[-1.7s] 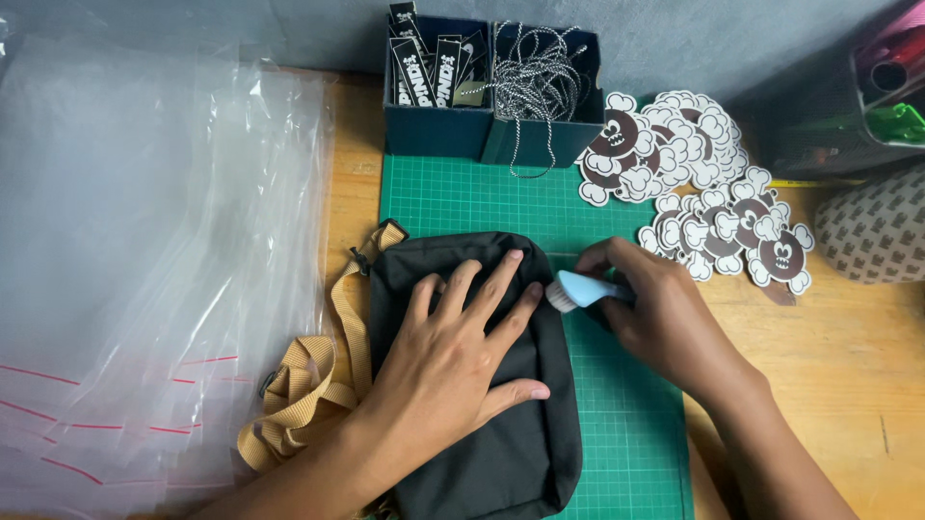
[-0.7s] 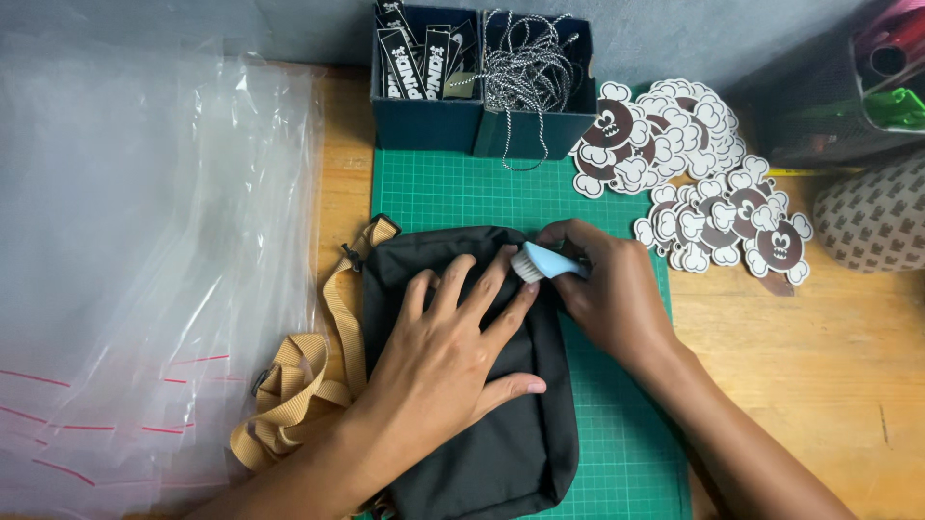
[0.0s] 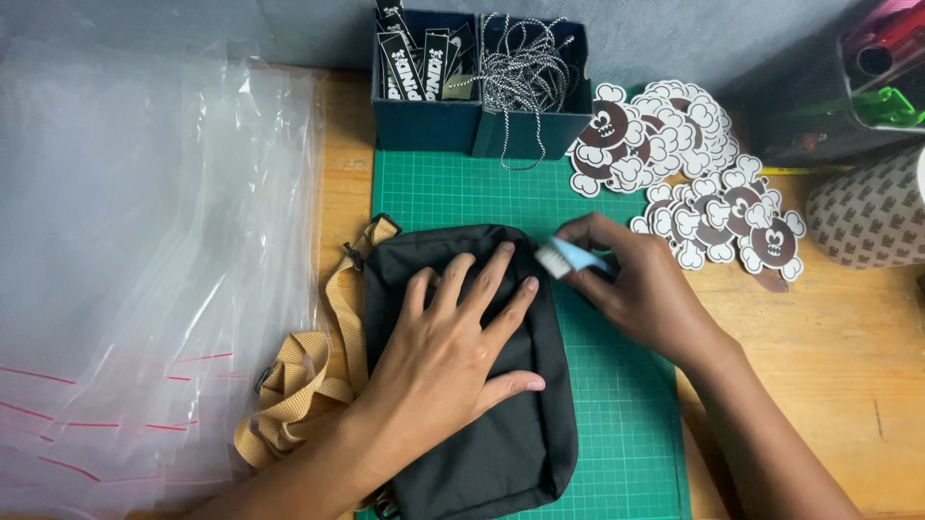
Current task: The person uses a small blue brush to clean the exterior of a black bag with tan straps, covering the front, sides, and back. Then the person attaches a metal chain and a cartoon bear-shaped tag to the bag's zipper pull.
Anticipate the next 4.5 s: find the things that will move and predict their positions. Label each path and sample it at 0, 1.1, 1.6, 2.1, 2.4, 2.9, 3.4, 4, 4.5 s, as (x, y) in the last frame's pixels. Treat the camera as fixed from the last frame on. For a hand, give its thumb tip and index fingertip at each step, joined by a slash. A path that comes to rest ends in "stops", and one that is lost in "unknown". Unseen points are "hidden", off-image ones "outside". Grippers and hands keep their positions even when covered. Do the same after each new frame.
small blue brush: (581, 259) (555, 283) (551, 280) (549, 290) (673, 234) (581, 242) (524, 249) (514, 313) (565, 312)
left hand: (545, 383)/(534, 282) (541, 381)/(523, 298) (541, 380)/(529, 291) (543, 382)/(527, 301) (539, 390)/(532, 291) (533, 395)/(530, 293) (526, 397)/(489, 295) (510, 398)/(478, 316) (512, 395)/(493, 296)
right hand: (563, 268)/(556, 249) (576, 288)/(541, 263) (577, 296)/(543, 256) (568, 302)/(546, 270) (665, 245)/(660, 251) (581, 261)/(577, 219) (522, 260)/(518, 230) (525, 290)/(504, 260) (552, 279)/(508, 270)

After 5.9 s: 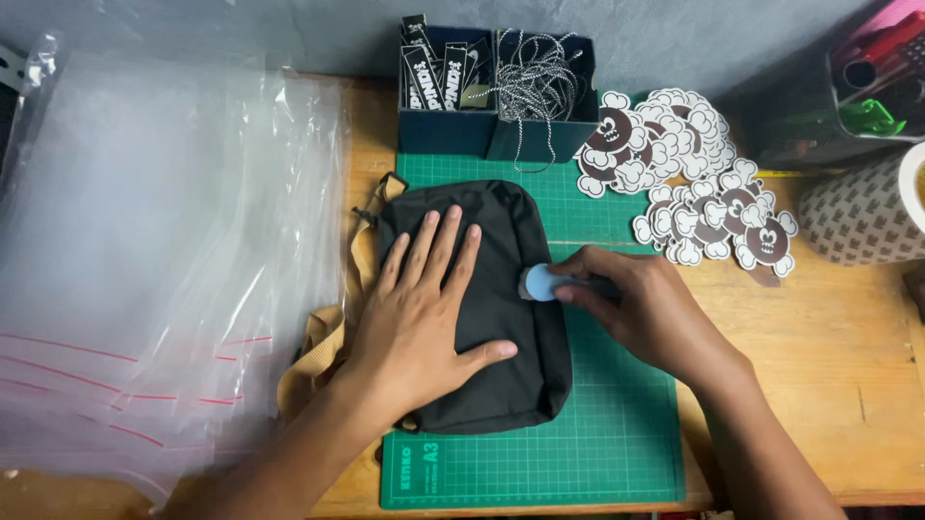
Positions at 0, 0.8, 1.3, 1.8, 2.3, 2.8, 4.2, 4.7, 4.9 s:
black bag with tan straps: (474, 306) (474, 306) (487, 332) (483, 323) (482, 310) (486, 308) (490, 306) (487, 302) (485, 291)
small blue brush: (561, 285) (535, 325) (554, 239) (463, 232) (454, 218) (466, 206) (473, 393) (474, 379) (516, 397)
left hand: (516, 345)/(478, 226) (493, 332)/(481, 233) (416, 262)/(426, 230) (391, 244)/(420, 214) (423, 269)/(414, 178) (423, 278)/(413, 192) (427, 279)/(420, 204) (424, 271)/(424, 198) (418, 258)/(418, 184)
right hand: (558, 295)/(554, 281) (531, 343)/(516, 323) (558, 263)/(545, 229) (476, 251)/(465, 237) (460, 234)/(460, 221) (475, 222)/(473, 208) (485, 389)/(477, 392) (491, 376)/(489, 377) (523, 403)/(531, 402)

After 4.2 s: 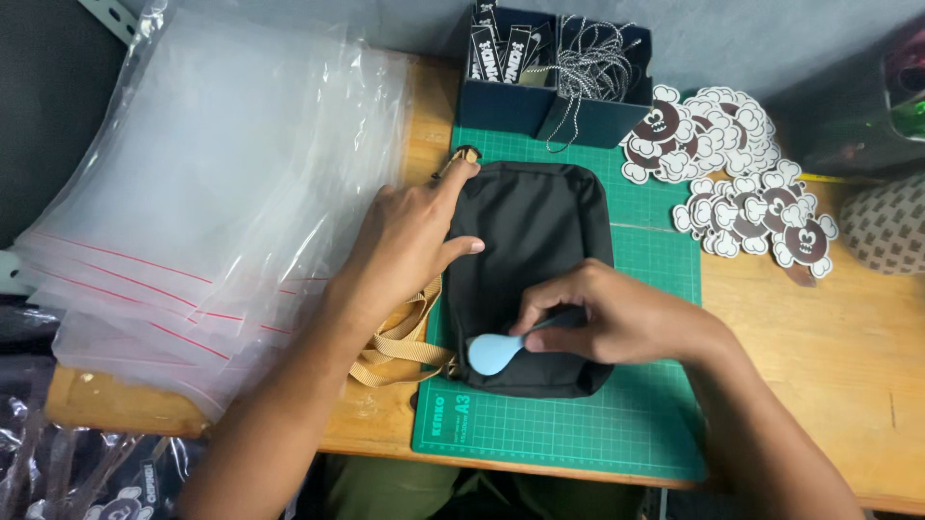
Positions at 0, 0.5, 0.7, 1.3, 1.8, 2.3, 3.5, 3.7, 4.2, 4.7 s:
black bag with tan straps: (529, 277) (525, 274) (525, 262) (527, 263) (527, 263) (530, 266) (531, 285) (520, 319) stops
small blue brush: (513, 345) (516, 331) (554, 354) (604, 352) (678, 202) (618, 175) (686, 181) (662, 194) (591, 269) (489, 291)
left hand: (472, 246)/(474, 173) (470, 238)/(478, 168) (467, 223)/(476, 151) (493, 372)/(534, 249) (500, 424)/(553, 283) (506, 390)/(527, 339) (480, 179)/(500, 176) (491, 223)/(485, 178) (479, 221)/(488, 200) (482, 222)/(493, 202)
right hand: (525, 343)/(517, 345) (533, 329)/(531, 331) (560, 358)/(568, 358) (614, 350)/(599, 353) (683, 207)/(685, 209) (629, 181)/(631, 181) (698, 174)/(710, 213) (678, 202)/(661, 200) (616, 278)/(609, 271) (504, 295)/(500, 292)

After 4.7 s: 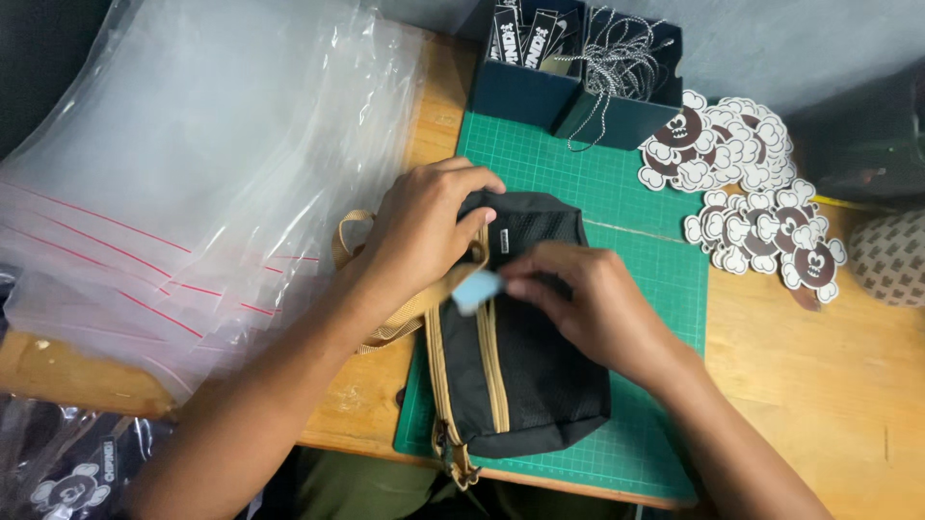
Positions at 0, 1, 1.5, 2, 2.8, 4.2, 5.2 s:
black bag with tan straps: (517, 324) (524, 324) (525, 320) (526, 315) (561, 349) (511, 318) (531, 338)
small blue brush: (494, 285) (592, 202) (620, 415) (641, 253) (728, 240) stops
left hand: (488, 213)/(502, 193) (492, 212)/(507, 190) (492, 211)/(510, 192) (496, 204)/(513, 181) (570, 226)/(569, 172) (439, 232)/(431, 206) (439, 259)/(422, 247)
right hand: (507, 290)/(503, 287) (612, 211)/(603, 206) (625, 423)/(612, 417) (651, 262)/(643, 254) (600, 242)/(607, 202) (590, 271)/(592, 228) (647, 282)/(653, 274)

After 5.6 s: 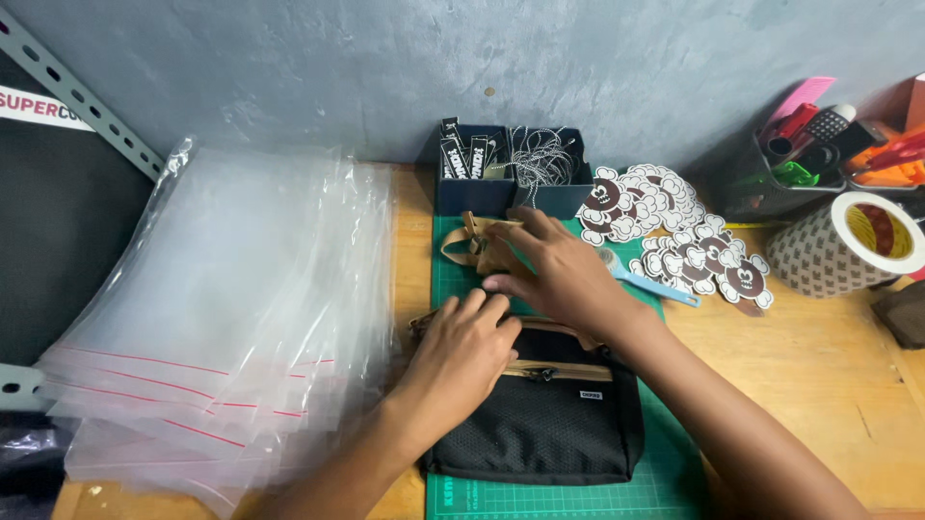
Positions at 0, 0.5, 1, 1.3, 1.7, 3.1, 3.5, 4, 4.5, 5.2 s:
black bag with tan straps: (530, 397) (530, 398) (530, 400) (541, 387) (551, 414) (553, 403) (534, 356) (541, 364) (532, 354) (542, 382)
left hand: (508, 354)/(512, 331) (500, 341)/(509, 341) (504, 341)/(518, 339) (537, 323)/(543, 328) (534, 330)/(545, 332) (544, 344)/(560, 344) (517, 310)/(531, 301) (514, 303)/(466, 295) (508, 285)/(491, 296) (498, 300)/(480, 315)
right hand: (485, 282)/(491, 230) (499, 284)/(523, 277) (539, 258)/(555, 263) (546, 233)/(559, 240) (578, 348)/(584, 350) (556, 344)/(559, 350) (562, 268)/(551, 270) (584, 334)/(581, 339) (601, 312)/(595, 268) (591, 320)/(584, 313)

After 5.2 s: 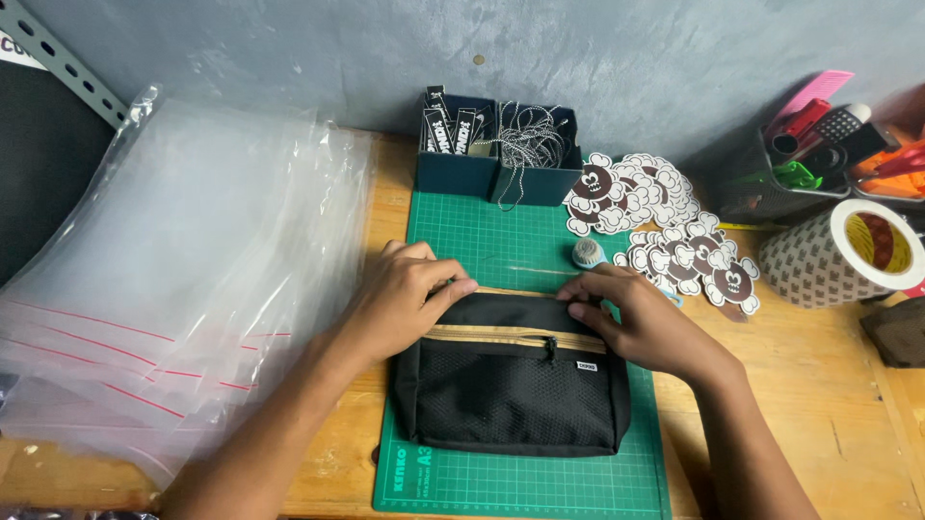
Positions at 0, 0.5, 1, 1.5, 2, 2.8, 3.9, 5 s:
metal ball chain: hidden hidden hidden hidden hidden (635, 46) (464, 294) (430, 291)
left hand: (471, 283)/(452, 297) (506, 316)/(497, 303) (542, 340)/(521, 342) (503, 313)/(487, 315) (412, 245)/(399, 266) (402, 242)/(395, 258) (478, 279)/(475, 293) (389, 272)/(404, 285)
right hand: (568, 312)/(561, 303) (568, 340)/(573, 328) (540, 355)/(548, 344) (537, 355)/(549, 340) (590, 165)/(592, 159) (664, 27)/(653, 36) (474, 276)/(454, 258) (448, 298)/(454, 298)

